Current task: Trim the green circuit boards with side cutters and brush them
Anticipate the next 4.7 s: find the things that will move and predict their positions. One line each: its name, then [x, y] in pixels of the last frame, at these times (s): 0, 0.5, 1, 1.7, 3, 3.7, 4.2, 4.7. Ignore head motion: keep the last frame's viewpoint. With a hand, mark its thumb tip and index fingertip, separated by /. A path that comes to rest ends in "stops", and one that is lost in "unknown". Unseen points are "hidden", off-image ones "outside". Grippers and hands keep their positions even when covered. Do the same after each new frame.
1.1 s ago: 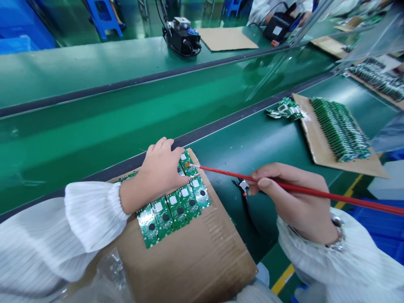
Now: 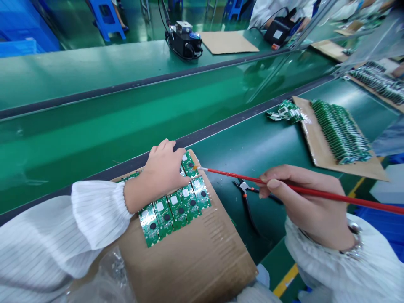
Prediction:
red long-handled brush: [304, 191] [294, 186] [291, 186] [294, 181] [289, 177] [272, 179] [288, 170] [260, 175]
left hand: [188, 177]/[183, 152] [189, 178]/[178, 154] [189, 176]/[178, 156] [192, 177]/[177, 155] [180, 178]/[171, 154] [180, 177]/[171, 154] [175, 179]/[168, 152] [174, 178]/[165, 154]
right hand: [266, 178]/[264, 190] [251, 177]/[251, 187] [245, 177]/[247, 187] [258, 174]/[259, 184] [250, 171]/[252, 180] [237, 173]/[238, 183] [250, 166]/[251, 174] [230, 175]/[228, 179]

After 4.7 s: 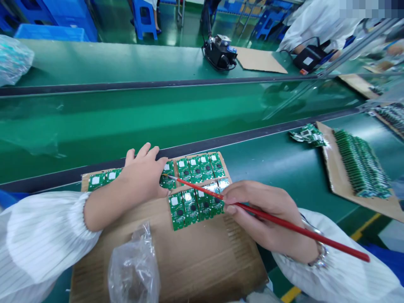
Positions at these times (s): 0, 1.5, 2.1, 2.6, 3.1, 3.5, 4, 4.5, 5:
red long-handled brush: [265, 215] [222, 240] [235, 267] [171, 253] [191, 287] [160, 274] [168, 272] [165, 291] outside
left hand: [168, 188]/[164, 159] [144, 194]/[145, 165] [135, 198]/[135, 163] [121, 201]/[122, 172] [120, 200]/[121, 172] [117, 202]/[118, 173] [115, 204]/[117, 174] [114, 204]/[116, 174] [100, 210]/[101, 176]
right hand: [229, 204]/[226, 210] [194, 221]/[183, 232] [198, 232]/[184, 250] [150, 233]/[137, 246] [164, 243]/[147, 264] [142, 242]/[125, 260] [137, 238]/[132, 248] [134, 251]/[131, 265] [119, 252]/[117, 268]

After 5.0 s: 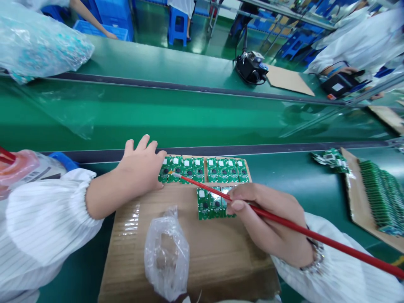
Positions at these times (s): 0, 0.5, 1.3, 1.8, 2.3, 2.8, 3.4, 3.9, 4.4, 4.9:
red long-handled brush: [285, 223] [238, 213] [278, 229] [230, 211] [217, 233] [227, 228] [227, 244] [214, 220] [192, 219] [192, 215]
right hand: [233, 199]/[230, 209] [205, 199]/[205, 206] [223, 202]/[223, 215] [194, 194]/[194, 206] [185, 211]/[184, 222] [192, 206]/[186, 211] [199, 221]/[187, 231] [186, 206]/[177, 212] [173, 208]/[163, 214] [175, 204]/[165, 213]

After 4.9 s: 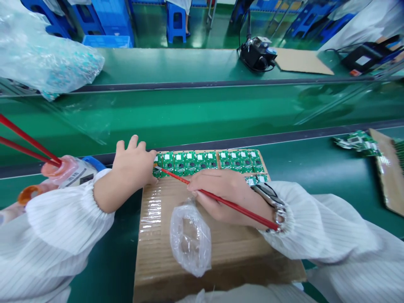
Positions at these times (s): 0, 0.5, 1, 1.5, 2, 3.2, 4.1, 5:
red long-handled brush: [215, 197] [230, 210] [378, 227] [396, 294] [363, 300] outside outside outside
left hand: [155, 177]/[152, 155] [154, 176]/[153, 155] [163, 175]/[158, 148] [216, 204]/[212, 175] [213, 201]/[210, 175] [210, 201]/[210, 174] [225, 200]/[222, 175] [225, 200]/[224, 174]
right hand: [199, 189]/[191, 197] [208, 199]/[202, 210] [329, 214]/[327, 217] [329, 254]/[325, 263] [304, 256]/[300, 266] [307, 268]/[306, 282] [320, 255]/[322, 266] [334, 265]/[327, 271]

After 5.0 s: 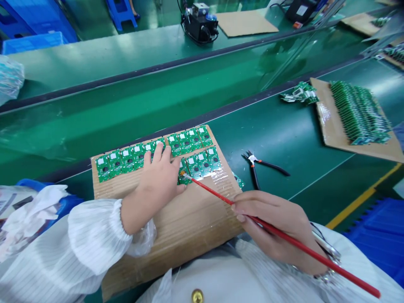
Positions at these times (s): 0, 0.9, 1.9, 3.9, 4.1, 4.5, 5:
red long-handled brush: [280, 235] [309, 232] [314, 225] hidden hidden hidden outside
left hand: [182, 182]/[178, 159] [192, 182]/[188, 155] [194, 179]/[190, 155] unknown
right hand: [244, 210]/[236, 217] [265, 209]/[260, 214] [271, 206]/[267, 211] unknown

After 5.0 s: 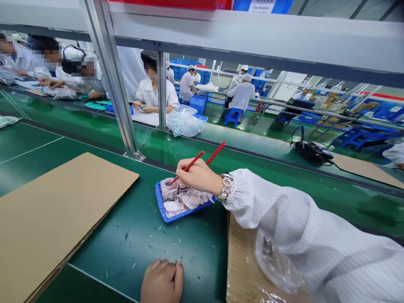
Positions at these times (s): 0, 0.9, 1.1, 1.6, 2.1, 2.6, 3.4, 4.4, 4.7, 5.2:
red long-handled brush: [186, 168] [182, 161] [177, 168] [188, 149] [192, 151] [193, 161] outside outside outside outside
left hand: [177, 259]/[174, 281] [171, 261]/[170, 286] [174, 265]/[172, 291] [168, 262]/[165, 287] [167, 257]/[163, 281] [166, 255]/[162, 280] unknown
right hand: [180, 171]/[182, 178] [175, 164]/[178, 171] [172, 171]/[177, 178] [180, 155]/[183, 161] [183, 156]/[186, 163] [188, 161]/[192, 168] outside outside outside outside

